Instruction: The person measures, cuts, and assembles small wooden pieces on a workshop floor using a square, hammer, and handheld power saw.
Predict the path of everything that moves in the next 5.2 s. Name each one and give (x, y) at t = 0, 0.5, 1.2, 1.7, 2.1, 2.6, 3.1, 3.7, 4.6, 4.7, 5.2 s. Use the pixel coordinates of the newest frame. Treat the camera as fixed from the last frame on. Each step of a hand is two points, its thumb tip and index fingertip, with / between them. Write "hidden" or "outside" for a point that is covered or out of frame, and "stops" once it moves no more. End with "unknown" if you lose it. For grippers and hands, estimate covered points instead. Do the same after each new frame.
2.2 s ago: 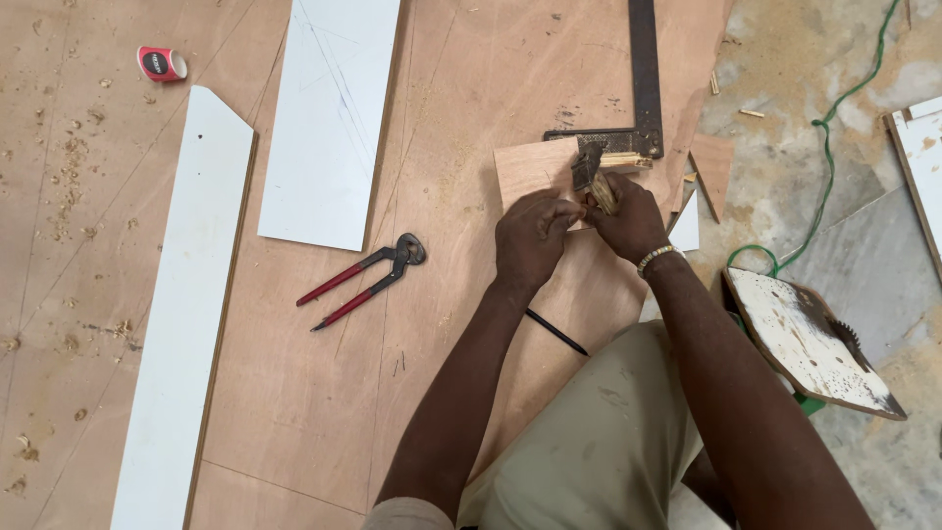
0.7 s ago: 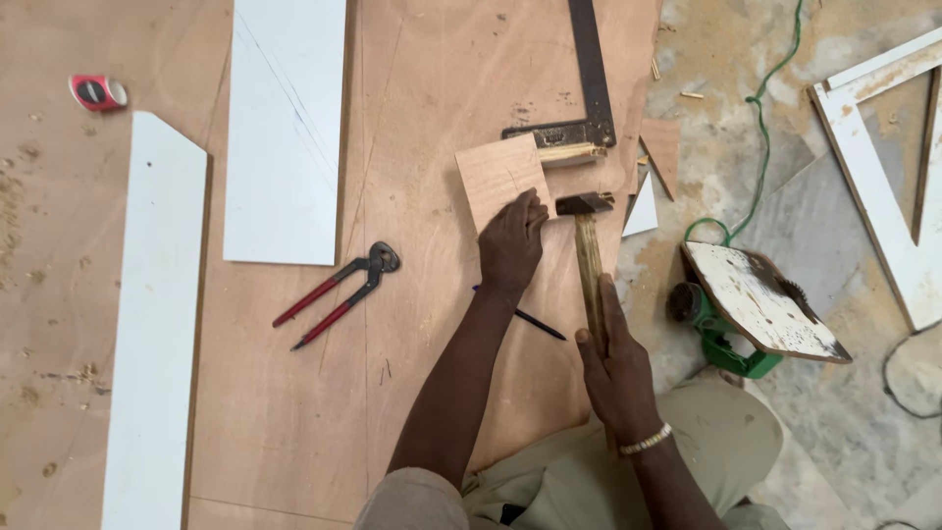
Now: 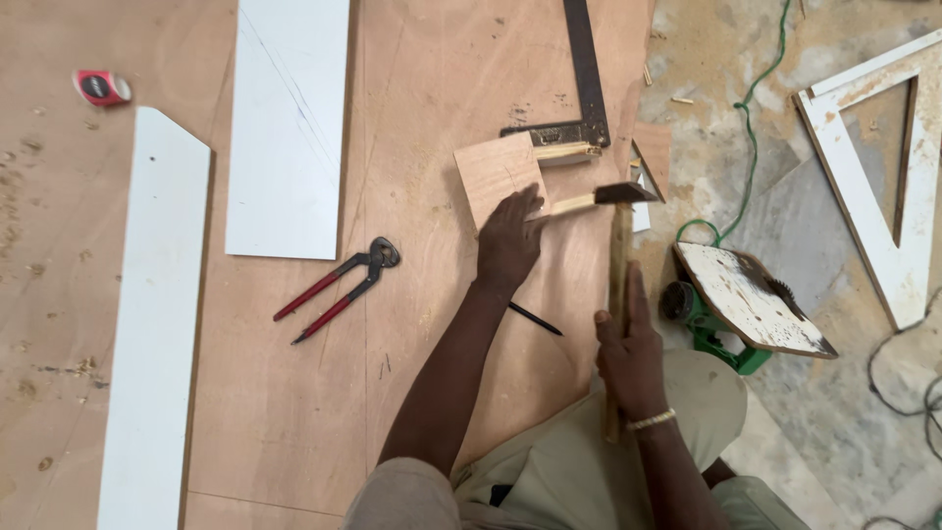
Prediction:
wooden-handled hammer: (620, 280) (606, 225) (572, 169) (568, 169) (567, 169) (564, 170) (564, 169) (565, 168) (564, 173) (564, 172) (603, 289)
left hand: (540, 218)/(531, 186) (500, 192)/(474, 183) (492, 197)/(498, 193) (491, 195)/(496, 191) (494, 194)/(496, 189) (497, 196)/(493, 194) (494, 195)/(493, 195) (494, 194)/(492, 193) (521, 228)/(523, 214) stops
right hand: (598, 316)/(635, 265) (572, 253)/(596, 229) (548, 203)/(570, 181) (548, 197)/(566, 179) (550, 197)/(569, 177) (549, 200)/(569, 178) (549, 198)/(569, 177) (549, 198)/(570, 177) (551, 200)/(572, 178) (549, 200)/(572, 176) (589, 315)/(619, 271)

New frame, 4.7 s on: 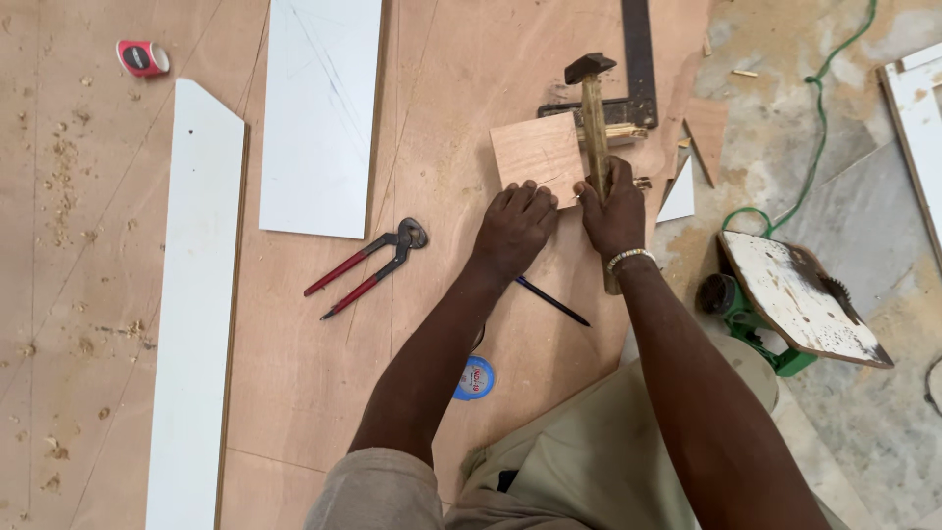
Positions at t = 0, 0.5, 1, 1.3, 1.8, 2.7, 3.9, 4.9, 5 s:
wooden-handled hammer: (598, 155) (627, 283) (624, 267) (607, 267) (645, 207) (590, 158) (612, 252) (624, 242) (638, 237)
right hand: (579, 184)/(606, 160) (611, 311)/(648, 266) (602, 307)/(640, 262) (590, 311)/(622, 263) (601, 241)/(641, 217) (580, 205)/(609, 171) (608, 295)/(623, 248) (617, 282)/(626, 239) (623, 284)/(642, 239)

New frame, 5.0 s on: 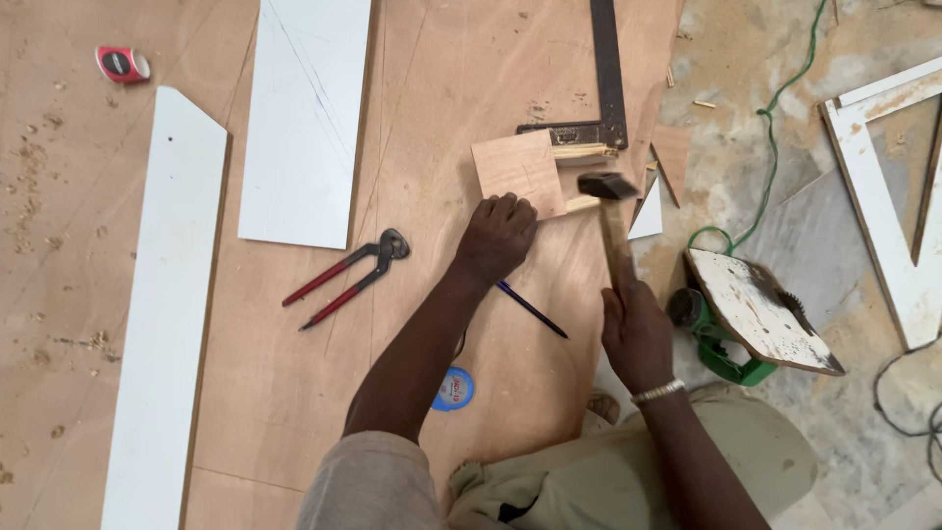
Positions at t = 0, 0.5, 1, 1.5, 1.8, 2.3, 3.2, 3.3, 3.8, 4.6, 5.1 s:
wooden-handled hammer: (617, 253) (620, 266) (710, 246) (871, 401) (800, 384) (528, 368) (534, 383) (534, 383) (534, 383) (582, 380) (574, 344)
left hand: (529, 222)/(526, 219) (523, 229)/(522, 222) (527, 231)/(518, 208) (501, 215)/(486, 198) (500, 226)/(485, 206) (493, 221)/(486, 197) (495, 217)/(486, 196) (496, 218)/(487, 200) (485, 218)/(480, 200) (419, 280)/(414, 273) (395, 342)/(391, 339)
right hand: (604, 297)/(621, 253) (595, 304)/(617, 266) (689, 277)/(753, 233) (878, 404)/(875, 401) (801, 389)/(795, 383) (517, 370)/(503, 338) (544, 186)/(564, 190) (544, 186)/(564, 189) (562, 204)/(594, 175) (553, 389)/(536, 348) (555, 341)/(535, 330)

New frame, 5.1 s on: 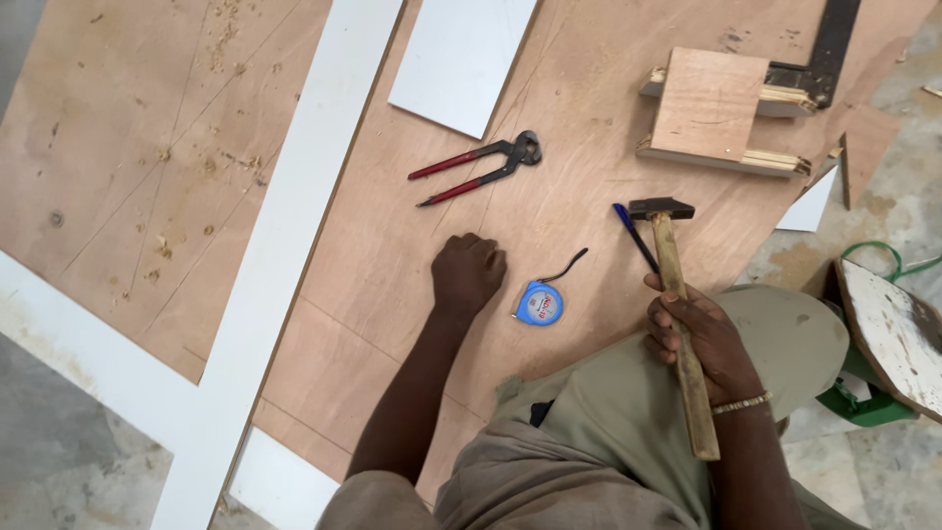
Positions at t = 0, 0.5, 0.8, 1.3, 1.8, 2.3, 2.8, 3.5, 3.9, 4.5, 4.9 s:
wooden-handled hammer: (680, 309) (682, 310) (674, 317) (693, 329) (696, 329) (724, 281) (686, 232) (743, 274) (771, 201) (747, 220) (752, 209)
square plywood piece: (709, 105) (709, 105) (709, 105) (709, 105) (697, 110) (690, 113) (690, 109) (691, 119) (695, 119) (697, 114) (696, 106)
left hand: (497, 252)/(493, 248) (490, 281)/(484, 272) (496, 271)/(482, 269) (608, 225)/(613, 221) (671, 142)/(678, 123) (665, 157)/(675, 135) (663, 161)/(664, 110) (654, 132)/(631, 112) (659, 143)/(644, 153) (665, 138)/(647, 144) (664, 134)/(649, 142)
right hand: (668, 296)/(646, 280) (668, 297)/(649, 281) (665, 306)/(646, 287) (687, 313)/(670, 293) (680, 314)/(673, 289) (692, 285)/(707, 258) (665, 277)/(713, 220) (710, 288)/(771, 244) (758, 264)/(798, 196) (758, 267)/(772, 204) (768, 260)/(769, 200)

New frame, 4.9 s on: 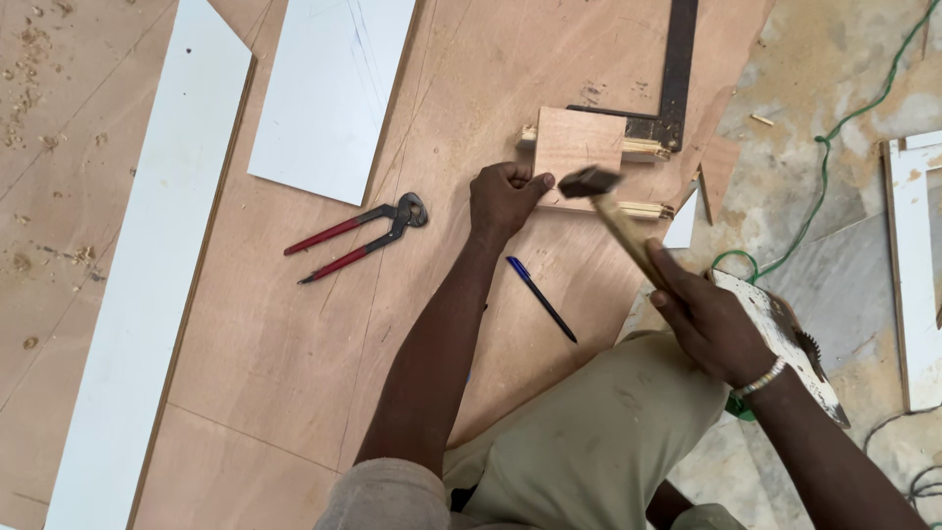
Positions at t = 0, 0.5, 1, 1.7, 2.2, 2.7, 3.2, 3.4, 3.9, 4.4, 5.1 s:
wooden-handled hammer: (636, 247) (645, 231) (620, 239) (638, 235) (583, 246) (626, 232) (738, 302) (739, 330) (638, 255) (693, 357) (651, 495)
square plywood piece: (577, 156) (580, 161) (577, 156) (576, 156) (573, 156) (573, 160) (582, 158) (586, 161) (589, 158) (583, 159) (598, 190)
short pointed wooden strip: (601, 209) (602, 215) (601, 208) (600, 210) (595, 212) (594, 216) (600, 211) (605, 214) (611, 212) (605, 209) (598, 288)
left hand: (552, 179)/(539, 185) (553, 179)/(538, 187) (550, 177)/(533, 187) (548, 175)/(532, 182) (548, 177)/(532, 184) (548, 178)/(531, 188) (551, 207)/(518, 154) (557, 214)/(533, 159) (554, 208)/(536, 176) (557, 212)/(540, 182) (551, 157)/(557, 158)
right hand: (655, 303)/(650, 246) (657, 303)/(666, 242) (653, 295)/(662, 241) (656, 295)/(662, 247) (642, 284)/(641, 237) (652, 292)/(650, 235) (729, 346)/(752, 292) (731, 366)/(759, 315) (654, 299)/(645, 247) (684, 363)/(688, 311) (718, 363)/(725, 314)

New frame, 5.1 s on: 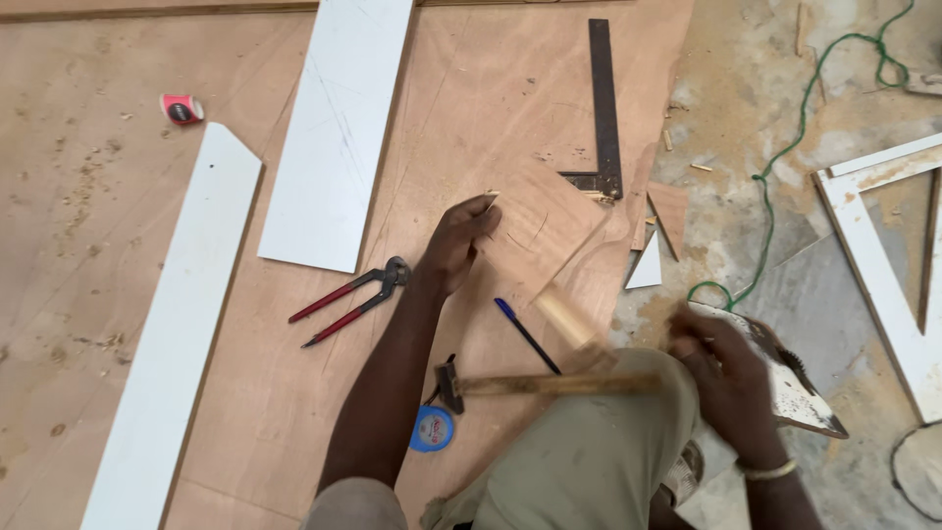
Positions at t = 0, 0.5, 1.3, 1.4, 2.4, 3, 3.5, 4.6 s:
square plywood piece: (539, 228) (561, 310) (508, 226) (502, 225) (516, 187) (541, 185) (541, 185) (530, 222)
short pointed wooden strip: (556, 309) (480, 335) (474, 186) (466, 195) (465, 208) (492, 215) stops
short pointed wooden strip: (593, 196) (593, 196) (593, 196) (593, 196) (620, 232) (570, 277) (520, 257) (495, 259)
left hand: (501, 211)/(510, 213) (575, 250)/(581, 247) (485, 196)/(481, 180) (477, 202)/(469, 184) (455, 204)/(439, 202) (524, 282)/(534, 263) (487, 244)/(494, 270) (474, 277)/(470, 257)
right hand: (663, 355)/(664, 314) (593, 321)/(566, 311) (621, 332)/(591, 336) (627, 335)/(604, 334) (619, 258)/(632, 238) (577, 311)/(574, 274) (581, 265)/(598, 211) (561, 256)/(562, 236)

